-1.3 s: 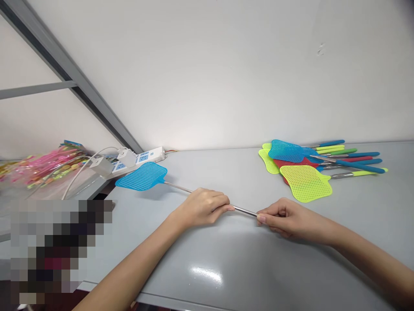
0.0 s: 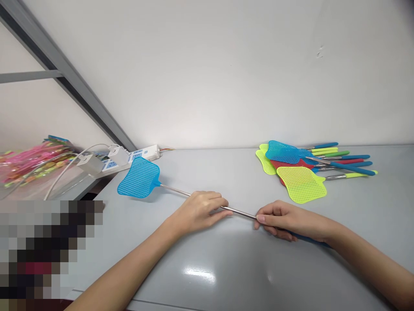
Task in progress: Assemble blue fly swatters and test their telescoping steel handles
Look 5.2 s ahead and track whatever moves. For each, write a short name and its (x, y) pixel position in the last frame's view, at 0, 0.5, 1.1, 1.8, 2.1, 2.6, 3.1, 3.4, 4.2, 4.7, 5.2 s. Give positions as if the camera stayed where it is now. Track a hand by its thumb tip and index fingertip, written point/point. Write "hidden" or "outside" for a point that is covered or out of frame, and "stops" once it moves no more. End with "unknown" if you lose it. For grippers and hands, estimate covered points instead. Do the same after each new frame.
blue fly swatter with telescoping steel handle: (186, 194) (186, 200) (181, 209) (182, 194) (183, 192) (183, 197) (182, 195) (182, 198) (182, 205) stops
left hand: (231, 214)/(227, 211) (244, 221)/(238, 218) (243, 227)/(239, 231) (239, 215)/(231, 221) (240, 214)/(231, 220) (241, 218)/(231, 224) (244, 221)/(235, 220) (245, 222)/(240, 222) (251, 228)/(243, 230) (254, 232)/(240, 233) (249, 229)/(238, 233)
right hand: (259, 220)/(257, 233) (255, 221)/(257, 236) (251, 226)/(270, 244) (252, 220)/(276, 228) (253, 220)/(276, 228) (253, 220)/(263, 240) (255, 219)/(256, 236) (255, 219)/(256, 236) (252, 227)/(260, 244) (251, 227)/(259, 250) (251, 227)/(258, 246)

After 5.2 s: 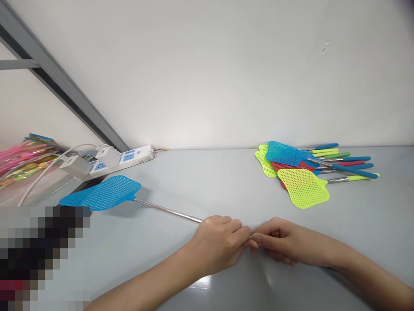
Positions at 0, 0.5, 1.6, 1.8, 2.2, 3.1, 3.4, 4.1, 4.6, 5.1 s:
left hand: (250, 239)/(238, 243) (250, 234)/(238, 239) (243, 227)/(230, 234) (245, 229)/(231, 234) (251, 241)/(241, 238) (245, 238)/(241, 242) (249, 239)/(239, 242) (250, 241)/(239, 244) (251, 242)/(238, 244) (248, 239)/(238, 244)
right hand: (253, 238)/(261, 259) (254, 235)/(283, 244) (260, 231)/(284, 241) (257, 233)/(280, 247) (254, 235)/(270, 256) (252, 241)/(256, 258) (251, 240)/(260, 258) (252, 240)/(265, 259) stops

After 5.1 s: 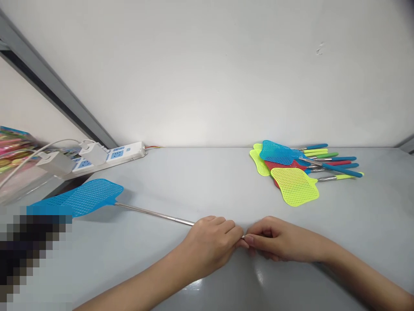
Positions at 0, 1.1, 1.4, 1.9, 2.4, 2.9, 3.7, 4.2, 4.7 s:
blue fly swatter with telescoping steel handle: (168, 218) (170, 204) (171, 204) (172, 204) (174, 205) (175, 211) (173, 222) (175, 223) (175, 215)
left hand: (241, 238)/(231, 244) (236, 229)/(220, 232) (234, 226)/(218, 229) (233, 225)/(217, 226) (233, 222)/(218, 227) (242, 232)/(230, 237) (243, 239)/(240, 242) (240, 239)/(235, 248) (243, 235)/(232, 239)
right hand: (246, 239)/(256, 260) (250, 234)/(275, 244) (254, 234)/(280, 241) (256, 231)/(282, 236) (256, 230)/(278, 237) (252, 236)/(263, 257) (256, 245)/(250, 236) (260, 249)/(256, 235) (249, 230)/(259, 257)

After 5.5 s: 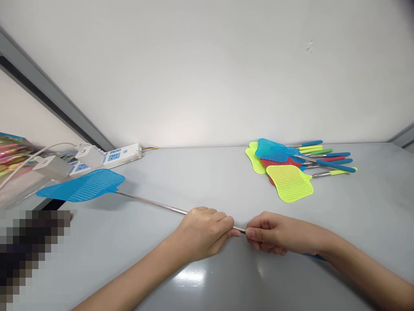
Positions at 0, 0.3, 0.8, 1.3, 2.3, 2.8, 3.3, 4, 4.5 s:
blue fly swatter with telescoping steel handle: (171, 209) (168, 209) (166, 209) (162, 205) (164, 206) (165, 207) (166, 206) (160, 214) (159, 217)
left hand: (237, 231)/(221, 234) (235, 230)/(218, 233) (229, 228)/(213, 232) (222, 223)/(207, 228) (221, 219)/(208, 225) (223, 220)/(209, 225) (224, 221)/(210, 226) (233, 232)/(224, 237) (234, 232)/(222, 238)
right hand: (245, 234)/(262, 252) (247, 235)/(265, 249) (248, 233)/(266, 248) (248, 230)/(267, 245) (248, 225)/(264, 240) (248, 225)/(263, 241) (247, 224)/(262, 240) (244, 232)/(254, 249) (241, 232)/(255, 252)

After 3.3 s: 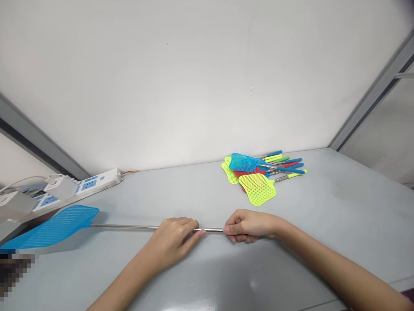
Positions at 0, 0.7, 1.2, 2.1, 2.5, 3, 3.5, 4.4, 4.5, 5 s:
blue fly swatter with telescoping steel handle: (148, 227) (142, 236) (141, 239) (143, 231) (144, 230) (151, 223) (149, 222) (142, 228) (141, 227) (137, 229)
left hand: (204, 233)/(192, 241) (212, 243)/(206, 249) (214, 242)/(204, 251) (213, 238)/(200, 244) (214, 239)/(200, 244) (205, 230)/(193, 235) (218, 249)/(224, 236) (207, 241)/(216, 243) (205, 242)/(215, 244) (200, 244)/(212, 248)
right hand: (223, 232)/(237, 244) (220, 239)/(230, 254) (217, 239)/(231, 257) (218, 236)/(231, 251) (218, 235)/(232, 251) (222, 231)/(234, 244) (222, 230)/(235, 243) (216, 238)/(229, 251) stops

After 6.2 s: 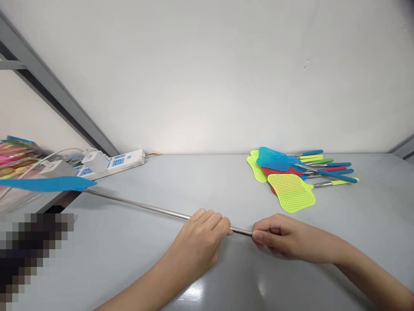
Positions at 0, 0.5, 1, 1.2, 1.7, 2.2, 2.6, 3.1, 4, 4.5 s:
blue fly swatter with telescoping steel handle: (154, 208) (150, 214) (149, 215) (152, 216) (155, 217) (159, 216) (157, 212) (157, 213) (158, 215) (158, 209)
left hand: (214, 228)/(222, 238) (239, 251)/(251, 235) (233, 241)/(245, 238) (235, 241)/(246, 236) (237, 245)/(252, 231) (238, 241)/(246, 241) (234, 239)/(239, 242) (234, 238)/(235, 244) (230, 241)/(229, 250) (231, 235)/(228, 245)
right hand: (252, 235)/(268, 254) (248, 238)/(263, 258) (248, 242)/(264, 261) (249, 242)/(265, 260) (252, 243)/(268, 255) (254, 241)/(270, 253) (248, 240)/(263, 253) (244, 237)/(258, 254) (243, 244)/(254, 266) (245, 241)/(251, 258)

